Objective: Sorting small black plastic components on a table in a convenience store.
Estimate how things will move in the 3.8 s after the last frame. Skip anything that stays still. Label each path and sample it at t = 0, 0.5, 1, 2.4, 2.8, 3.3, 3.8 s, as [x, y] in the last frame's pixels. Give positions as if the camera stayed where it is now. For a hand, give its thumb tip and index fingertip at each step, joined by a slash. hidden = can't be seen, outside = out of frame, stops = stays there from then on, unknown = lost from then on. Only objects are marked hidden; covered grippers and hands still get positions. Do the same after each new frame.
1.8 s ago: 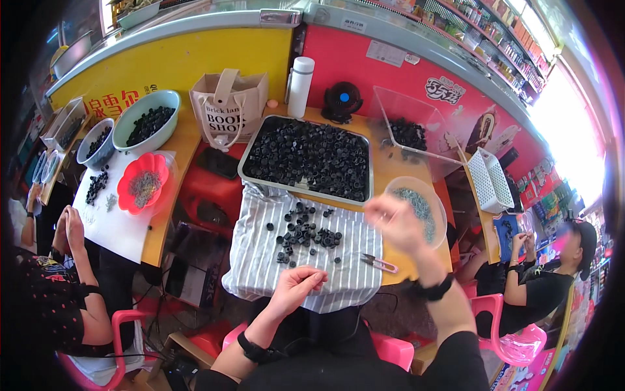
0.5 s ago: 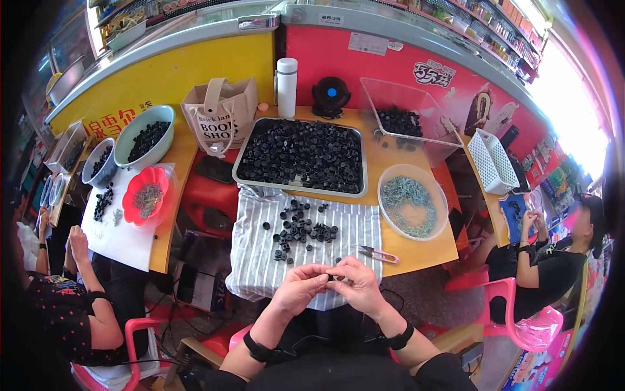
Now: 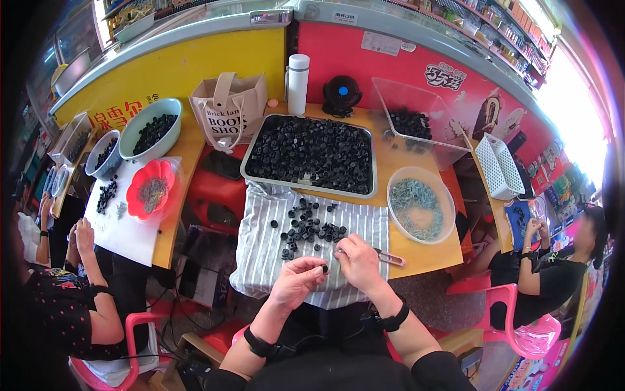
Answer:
small black plastic disc: [344, 260] [344, 260] [346, 262] [340, 273] [329, 275] hidden hidden
right hand: [338, 255]/[339, 250] [352, 259]/[355, 259] [350, 264]/[352, 262] [341, 278]/[342, 272] [330, 280]/[331, 275] stops

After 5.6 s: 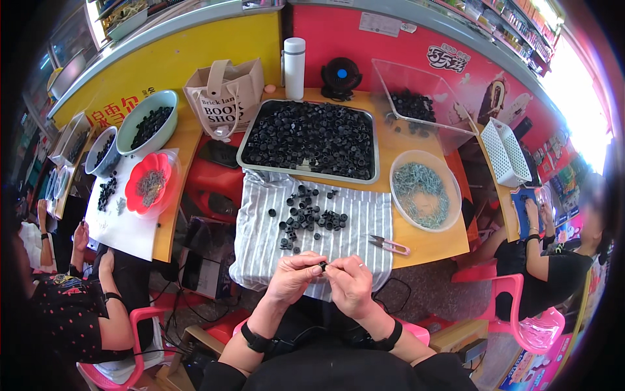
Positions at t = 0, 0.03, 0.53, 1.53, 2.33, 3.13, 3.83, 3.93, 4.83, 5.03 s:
black plastic cap: [323, 266] [323, 266] [324, 266] [324, 263] [320, 262] [352, 257] hidden hidden hidden hidden
black plastic cap: hidden hidden hidden hidden hidden hidden [346, 218] [346, 218] [333, 263] [331, 262]
left hand: [317, 270]/[323, 259] [317, 270]/[323, 259] [318, 271]/[322, 258] [316, 265]/[323, 257] [313, 261]/[320, 241] [313, 266]/[322, 247] [318, 263]/[326, 251] [318, 262]/[326, 250] [326, 261]/[335, 258] [323, 260]/[331, 255]
right hand: [329, 272]/[328, 269] [328, 272]/[328, 269] [326, 271]/[331, 267] [325, 268]/[334, 268] [324, 268]/[326, 258] [354, 259]/[355, 251] [347, 226]/[345, 217] [348, 223]/[346, 214] [336, 268]/[334, 261] [337, 265]/[336, 259]

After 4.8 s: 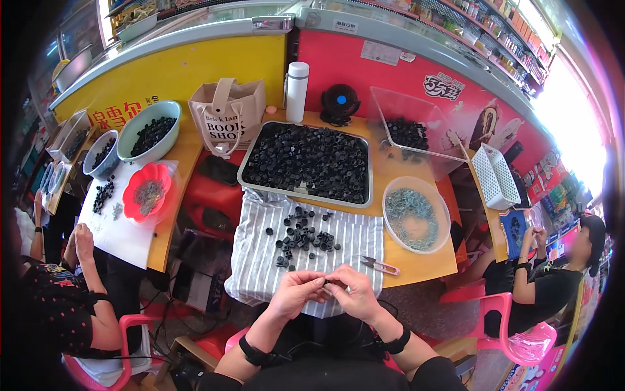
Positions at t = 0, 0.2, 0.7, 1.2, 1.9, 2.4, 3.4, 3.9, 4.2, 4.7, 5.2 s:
pinch of small metal springs: hidden hidden hidden [402, 227] [368, 233] [353, 242] stops
left hand: [319, 280]/[327, 278] [316, 279]/[323, 274] [309, 279]/[314, 272] [312, 277]/[318, 270] stops
right hand: [329, 286]/[327, 279] [330, 283]/[328, 278] [381, 248]/[383, 237] [402, 234]/[402, 226] [372, 235]/[369, 232] [359, 249]/[354, 239] [369, 255]/[373, 252] [351, 263]/[348, 260] [350, 262]/[349, 260] [347, 267]/[344, 264] [346, 275]/[345, 263]

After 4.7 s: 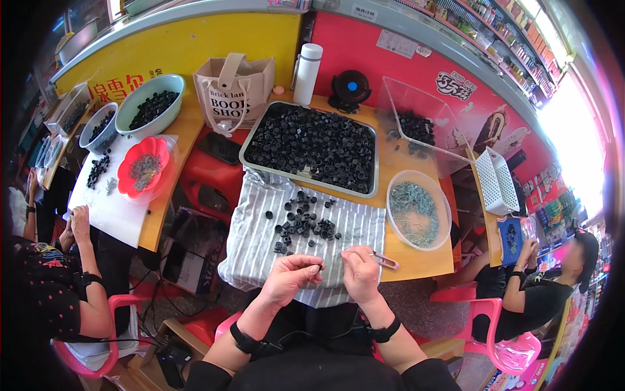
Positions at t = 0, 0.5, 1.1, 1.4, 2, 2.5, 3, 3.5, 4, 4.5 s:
small black plastic disc: [344, 259] [343, 261] [348, 266] [330, 269] hidden hidden hidden hidden hidden hidden
right hand: [346, 258]/[344, 254] [344, 266]/[345, 254] [345, 267]/[346, 263] [331, 274]/[334, 268] [325, 272]/[329, 268] [323, 275]/[326, 270] stops

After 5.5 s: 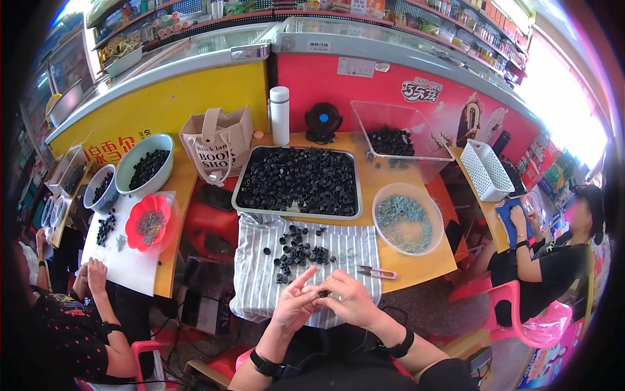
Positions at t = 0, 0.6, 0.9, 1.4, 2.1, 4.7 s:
left hand: [313, 292]/[315, 270] [315, 292]/[321, 276] [315, 292]/[322, 280] [317, 293]/[323, 281] [314, 287]/[322, 278] [317, 294]/[322, 284]
right hand: [322, 300]/[322, 291] [388, 197]/[389, 190] [369, 189]/[366, 181] [326, 268]/[326, 260] [326, 287]/[327, 278] [348, 282]/[346, 279]

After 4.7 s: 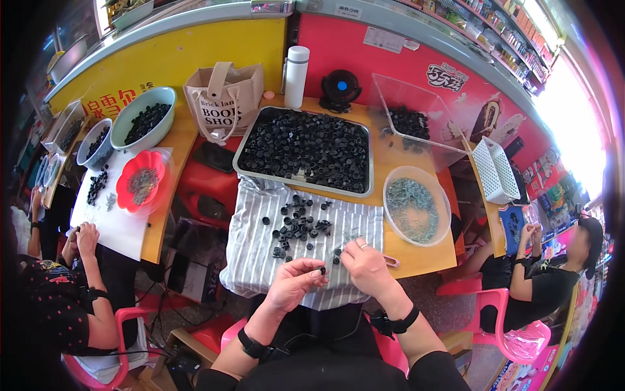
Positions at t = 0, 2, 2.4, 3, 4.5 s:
small black plastic disc: [336, 261] [336, 261] [336, 261] hidden [335, 276]
right hand: [348, 264]/[347, 260] [342, 259]/[342, 258] [342, 260]/[341, 258] [338, 264]/[335, 259] [336, 282]/[341, 278]

